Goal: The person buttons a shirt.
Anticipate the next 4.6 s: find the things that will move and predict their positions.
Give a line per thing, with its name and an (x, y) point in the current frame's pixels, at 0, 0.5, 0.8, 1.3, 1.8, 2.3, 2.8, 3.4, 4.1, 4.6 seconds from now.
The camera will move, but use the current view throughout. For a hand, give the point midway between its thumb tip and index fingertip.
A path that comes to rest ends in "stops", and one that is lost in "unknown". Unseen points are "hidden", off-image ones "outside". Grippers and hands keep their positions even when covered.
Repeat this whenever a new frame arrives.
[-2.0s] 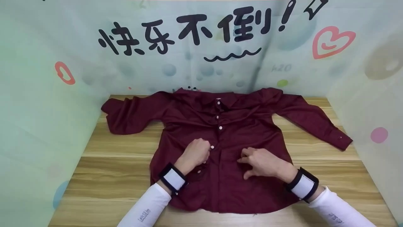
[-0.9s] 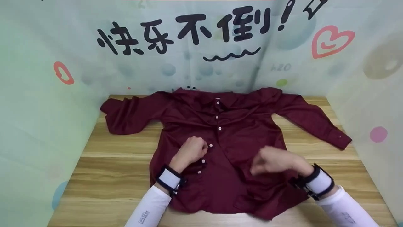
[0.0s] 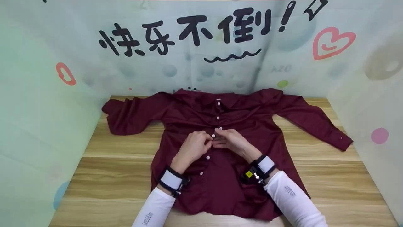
right hand: (212, 129) (213, 130) (212, 133) (213, 132) (213, 132) (213, 131) (213, 132) (224, 146) (227, 143) (224, 132)

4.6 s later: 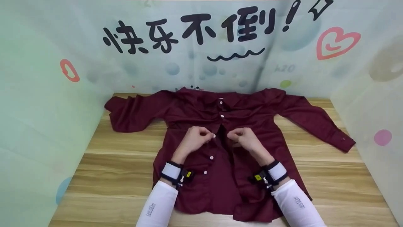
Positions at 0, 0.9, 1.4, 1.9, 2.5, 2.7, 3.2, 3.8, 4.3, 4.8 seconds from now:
right hand: (226, 131) (221, 130) (220, 129) (220, 129) (217, 131) (217, 133) (218, 131) (218, 131) (219, 131) (221, 136)

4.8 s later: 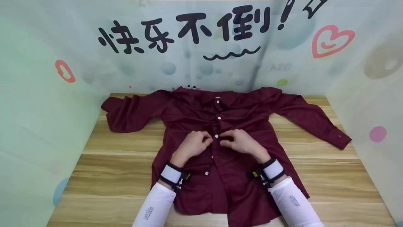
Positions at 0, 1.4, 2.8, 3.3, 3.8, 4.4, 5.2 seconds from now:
left hand: (211, 135) (202, 137) (206, 145) (206, 134) (208, 135) (205, 135) (203, 135)
right hand: (218, 135) (222, 127) (210, 136) (210, 135) (210, 134) (214, 143) (219, 150)

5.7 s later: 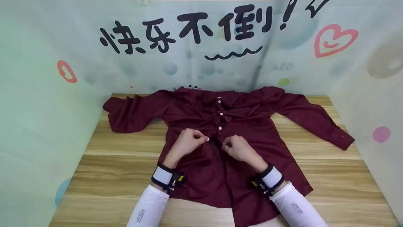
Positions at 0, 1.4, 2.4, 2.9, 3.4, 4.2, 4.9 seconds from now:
left hand: (206, 134) (216, 135) stops
right hand: (221, 143) (219, 134) (220, 133) (217, 136) (216, 134) (218, 136) (220, 138)

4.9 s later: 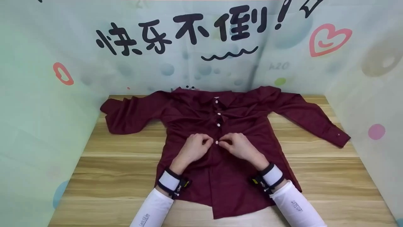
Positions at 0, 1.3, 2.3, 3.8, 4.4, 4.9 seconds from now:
left hand: (212, 136) (208, 163) (193, 140) (204, 142) (207, 143) (200, 144)

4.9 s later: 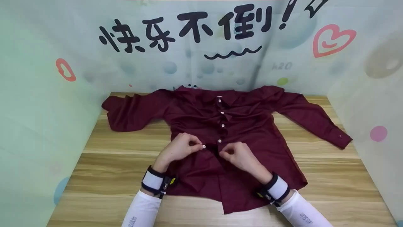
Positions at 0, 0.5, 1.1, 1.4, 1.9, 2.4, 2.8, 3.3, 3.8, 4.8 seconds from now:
left hand: (202, 142) (202, 144) (202, 146) (201, 145) (201, 145) (202, 147) (202, 146) (202, 146) (204, 145) (212, 139)
right hand: (219, 149) (220, 160) (220, 159) (223, 158) (230, 155) (221, 152) (231, 152) (243, 153) (229, 155) (220, 136)

